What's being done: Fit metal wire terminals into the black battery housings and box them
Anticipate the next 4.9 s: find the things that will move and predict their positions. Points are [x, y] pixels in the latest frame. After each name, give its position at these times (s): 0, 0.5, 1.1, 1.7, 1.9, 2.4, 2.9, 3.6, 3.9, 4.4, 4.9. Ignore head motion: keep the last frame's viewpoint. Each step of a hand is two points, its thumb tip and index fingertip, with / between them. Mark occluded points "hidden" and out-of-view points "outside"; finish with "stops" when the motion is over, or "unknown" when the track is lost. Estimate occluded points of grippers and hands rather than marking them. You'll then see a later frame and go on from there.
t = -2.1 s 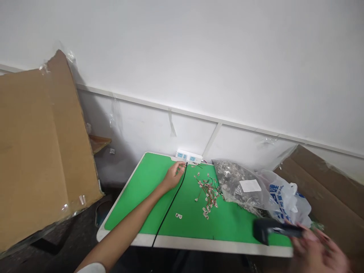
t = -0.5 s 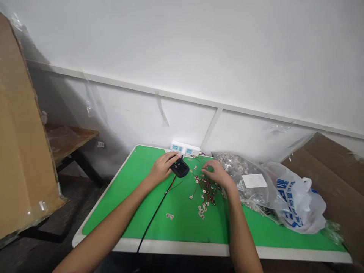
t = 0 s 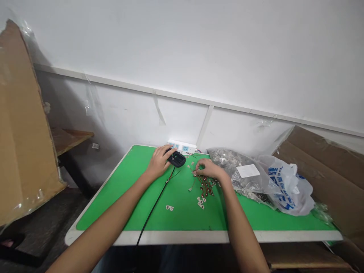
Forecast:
black plastic battery housing: [176, 159] [176, 160] [178, 162] [170, 155] [173, 157] [175, 157] [178, 158] [186, 161] [185, 163] [184, 163] [183, 161]
red wire with metal terminal: hidden hidden [198, 174] [190, 156] [186, 159] [185, 160] [184, 161] [194, 159] [192, 159] [190, 159] [190, 154]
left hand: [170, 158]/[177, 149] [170, 160]/[177, 151] [171, 162]/[179, 152] [172, 154]/[173, 155] [171, 155]/[174, 155] [175, 157]/[177, 154] [178, 159]/[180, 153] [184, 170]/[186, 154] [185, 173]/[185, 156] [185, 171]/[183, 156] [181, 167]/[180, 155]
right hand: [195, 173]/[196, 172] [199, 170]/[198, 171] [201, 179]/[200, 179] [188, 159]/[185, 156] [180, 161]/[180, 162] [181, 159]/[181, 163] [182, 159]/[180, 163] [187, 160]/[186, 162] [188, 161]/[190, 164] [186, 159]/[187, 162] [184, 156]/[190, 154]

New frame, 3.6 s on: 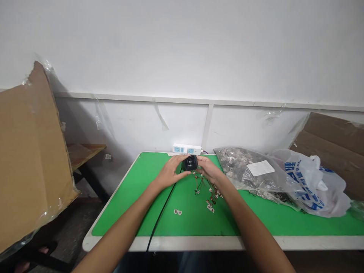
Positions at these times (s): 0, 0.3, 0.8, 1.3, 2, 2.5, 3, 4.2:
red wire with metal terminal: [198, 160] [196, 160] [194, 160] [193, 155] [193, 157] [192, 159] [195, 153] [193, 157]
right hand: [190, 162]/[191, 163] [192, 163]/[194, 166] [189, 160]/[192, 164] [187, 157]/[194, 155] [190, 159]/[191, 162] [188, 159]/[190, 164] [187, 158]/[188, 161] [187, 161]/[190, 165]

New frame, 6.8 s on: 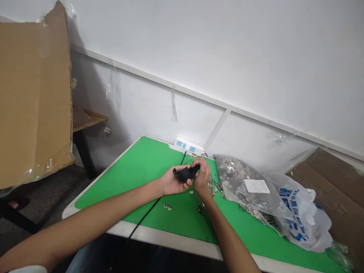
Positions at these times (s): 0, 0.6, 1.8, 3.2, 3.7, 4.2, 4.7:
black plastic battery housing: [187, 174] [187, 177] [188, 179] [189, 179] [187, 181] [188, 174] [187, 158]
left hand: [191, 168]/[193, 170] [194, 170]/[194, 172] [195, 172]/[196, 174] [195, 168]/[198, 174] [196, 170]/[197, 175] [192, 160]/[197, 175] [187, 167]/[191, 149]
right hand: [205, 163]/[192, 168] [205, 164]/[194, 171] [206, 166]/[195, 174] [206, 165]/[197, 173] [206, 167]/[196, 176] [201, 167]/[196, 168] [192, 161]/[196, 160]

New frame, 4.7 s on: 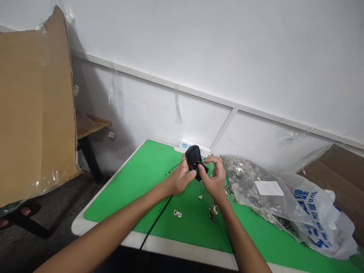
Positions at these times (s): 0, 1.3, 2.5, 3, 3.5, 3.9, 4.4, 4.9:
black plastic battery housing: [195, 162] [196, 166] [197, 166] [196, 165] [195, 162] [201, 169] [206, 172] [199, 164]
red wire with metal terminal: [197, 164] [200, 162] [199, 177] [198, 182] [198, 168] [216, 188] [224, 184] [200, 162]
left hand: [196, 172]/[199, 152] [201, 174]/[198, 161] [194, 172]/[198, 160] [190, 170]/[199, 160] [198, 170]/[195, 154] [207, 179]/[201, 166] [207, 180]/[205, 170] [201, 162]/[200, 155]
right hand: [201, 165]/[205, 163] [199, 160]/[201, 163] [199, 161]/[202, 154] [197, 158]/[191, 157] [207, 154]/[198, 153] [206, 152]/[199, 162] [207, 153]/[200, 163] [202, 158]/[194, 163]

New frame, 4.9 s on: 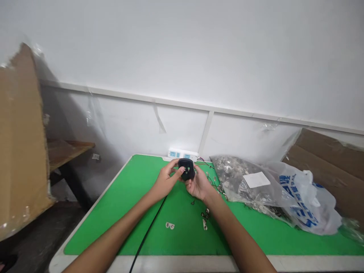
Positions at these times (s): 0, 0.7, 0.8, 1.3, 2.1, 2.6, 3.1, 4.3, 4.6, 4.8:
black plastic battery housing: [186, 169] [162, 167] [163, 166] [172, 175] [182, 184] [181, 187] [181, 187] [184, 193] [181, 191] [181, 190]
red wire with metal terminal: [187, 166] [162, 149] [164, 148] [179, 161] hidden hidden hidden hidden hidden hidden
thin wire with metal terminal: hidden hidden hidden [201, 177] [195, 161] [188, 168] [190, 166] [188, 171] stops
left hand: [185, 166]/[185, 160] [160, 157]/[161, 156] [161, 156]/[162, 156] [172, 160]/[172, 160] [184, 168]/[182, 168] [185, 169]/[183, 171] [185, 169]/[184, 171] [183, 171]/[181, 178] [182, 169]/[180, 176] [185, 168]/[182, 176]
right hand: [190, 162]/[182, 169] [204, 171]/[204, 172] [207, 173]/[206, 172] [203, 176]/[202, 178] [194, 164]/[193, 161] [185, 170]/[184, 168] [189, 169]/[190, 166] [184, 176]/[191, 163] [183, 174]/[184, 168] [186, 174]/[183, 166]

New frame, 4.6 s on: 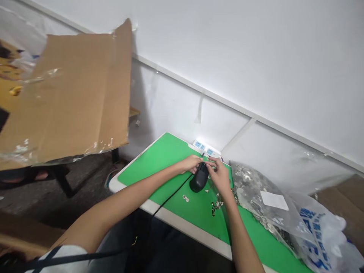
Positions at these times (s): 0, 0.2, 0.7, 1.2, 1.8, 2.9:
left hand: [206, 159]/[203, 165] [209, 159]/[204, 165] [211, 159]/[204, 164] [212, 160]/[203, 165] [209, 161]/[204, 164] [216, 159]/[213, 160]
right hand: [207, 164]/[208, 159] [209, 164]/[208, 157] [208, 164]/[207, 157] [207, 164]/[206, 158] [209, 164]/[208, 164] [214, 165]/[211, 168]

